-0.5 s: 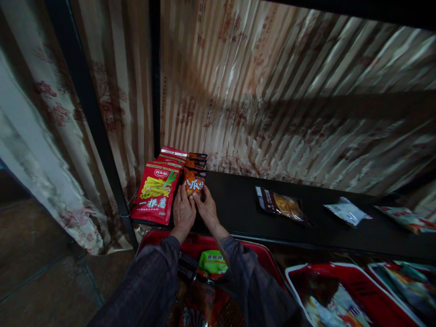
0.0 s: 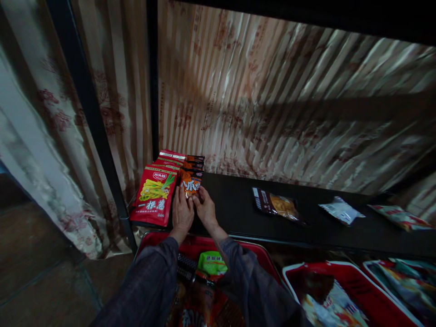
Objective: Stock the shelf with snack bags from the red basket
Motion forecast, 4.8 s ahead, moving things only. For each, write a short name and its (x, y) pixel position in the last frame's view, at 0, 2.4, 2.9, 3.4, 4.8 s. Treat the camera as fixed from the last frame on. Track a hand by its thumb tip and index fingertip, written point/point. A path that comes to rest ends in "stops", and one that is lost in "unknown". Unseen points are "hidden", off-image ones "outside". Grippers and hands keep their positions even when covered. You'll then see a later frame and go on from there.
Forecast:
orange and black snack bag: (193, 314) outside (205, 308) (208, 286) (218, 291)
flat orange snack packet: hidden (239, 316) (207, 317) outside outside
left hand: (189, 198)/(182, 187) outside unknown
right hand: (194, 197)/(197, 186) (244, 293)/(239, 277) outside/(206, 310) (234, 303)/(225, 287) (230, 299)/(227, 273)

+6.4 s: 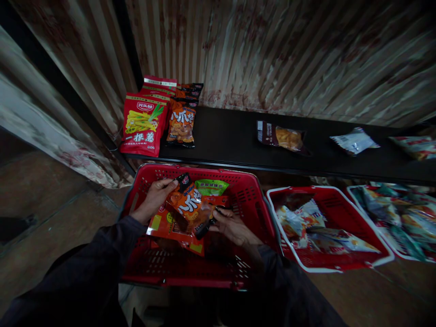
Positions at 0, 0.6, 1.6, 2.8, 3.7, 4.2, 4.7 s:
orange and black snack bag: (192, 206) (198, 189) (208, 205) (206, 185) (208, 191) (209, 192) (200, 200)
left hand: (180, 183)/(180, 186) (190, 194)/(192, 186) (199, 216)/(202, 203) (195, 204)/(195, 189) (200, 213)/(202, 200) (190, 198)/(192, 188) (195, 210)/(197, 193)
right hand: (215, 213)/(209, 212) (218, 206)/(217, 205) (228, 196)/(226, 196) (212, 211)/(211, 200) (219, 209)/(217, 190) (221, 205)/(222, 187) (210, 227)/(209, 200)

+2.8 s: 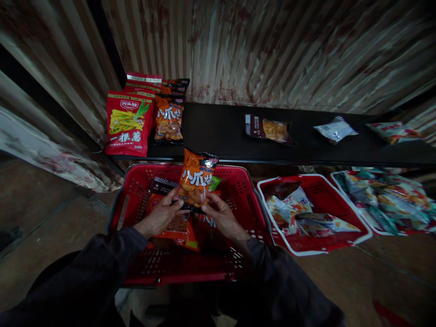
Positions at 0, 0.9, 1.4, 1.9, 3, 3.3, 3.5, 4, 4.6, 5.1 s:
orange and black snack bag: (196, 181) (198, 187) (199, 188) (191, 197) (190, 207) (186, 207) (186, 207) (184, 208) (195, 197) (189, 193)
left hand: (185, 201)/(186, 186) (191, 209)/(194, 196) (180, 195)/(182, 185) (185, 207)/(188, 190) (182, 197)/(185, 187) (175, 186)/(178, 183) (174, 186)/(176, 182) (171, 182)/(175, 182) (179, 193)/(184, 189) (180, 203)/(184, 195)
right hand: (203, 207)/(202, 195) (209, 203)/(207, 185) (212, 200)/(213, 182) (201, 223)/(200, 196) (201, 212)/(197, 197) (197, 215)/(193, 199) (196, 216)/(192, 200) (196, 217)/(192, 201) (204, 202)/(202, 192) (195, 197)/(194, 187)

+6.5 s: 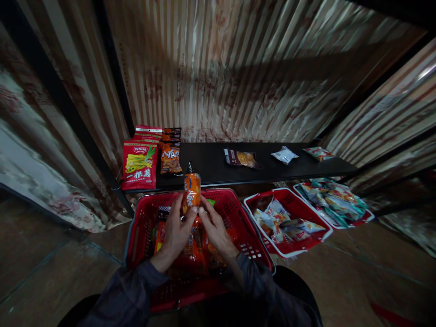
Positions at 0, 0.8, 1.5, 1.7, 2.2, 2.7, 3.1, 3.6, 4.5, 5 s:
orange and black snack bag: (193, 190) (198, 191) (189, 186) (190, 189) (203, 156) (196, 138) (192, 139) stops
left hand: (193, 207)/(187, 194) (187, 200)/(187, 197) (183, 196)/(178, 191) (186, 198)/(181, 194) (195, 166)/(190, 159) (196, 147)/(192, 140) (194, 149)/(190, 144) (194, 152)/(188, 147) (193, 153)/(188, 146) (196, 157)/(196, 151)
right hand: (201, 208)/(198, 196) (205, 197)/(200, 196) (196, 200)/(193, 192) (197, 201)/(194, 194) (208, 166)/(207, 160) (199, 143)/(200, 141) (194, 144)/(195, 143) (194, 145)/(197, 146) (195, 146)/(196, 147) (200, 148)/(202, 145)

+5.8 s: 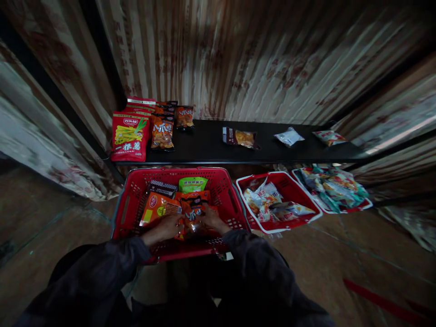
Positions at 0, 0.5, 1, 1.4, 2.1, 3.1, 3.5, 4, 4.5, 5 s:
orange and black snack bag: (193, 219) (190, 198) (179, 205) (181, 208) (192, 197) (184, 177) (187, 175) (187, 174) (188, 172) (181, 180)
left hand: (184, 225)/(186, 219) (178, 182)/(177, 180) (178, 186)/(176, 190) (181, 187)/(179, 192) (185, 200)/(185, 192) (184, 195)/(180, 177) (181, 191)/(182, 184) (183, 195)/(184, 183) (180, 189)/(174, 174) (179, 187)/(179, 179)

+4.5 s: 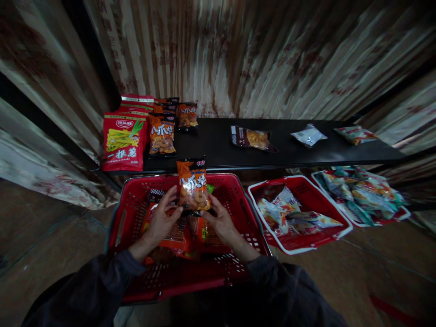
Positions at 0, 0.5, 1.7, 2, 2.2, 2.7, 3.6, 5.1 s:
orange and black snack bag: (193, 186) (185, 197) (194, 221) (194, 221) (195, 221) (186, 210) (188, 201) (204, 197)
left hand: (184, 207)/(177, 187) (182, 207)/(182, 193) (194, 224)/(195, 211) (197, 225)/(197, 214) (192, 219)/(193, 214) (181, 205)/(188, 204) (177, 203)/(182, 192) (190, 220)/(191, 202)
right hand: (200, 211)/(203, 193) (196, 225)/(195, 204) (208, 199)/(209, 196) (211, 196)/(211, 197) (217, 192)/(211, 197) (200, 212)/(199, 201) (189, 239)/(201, 197) (211, 214)/(206, 199)

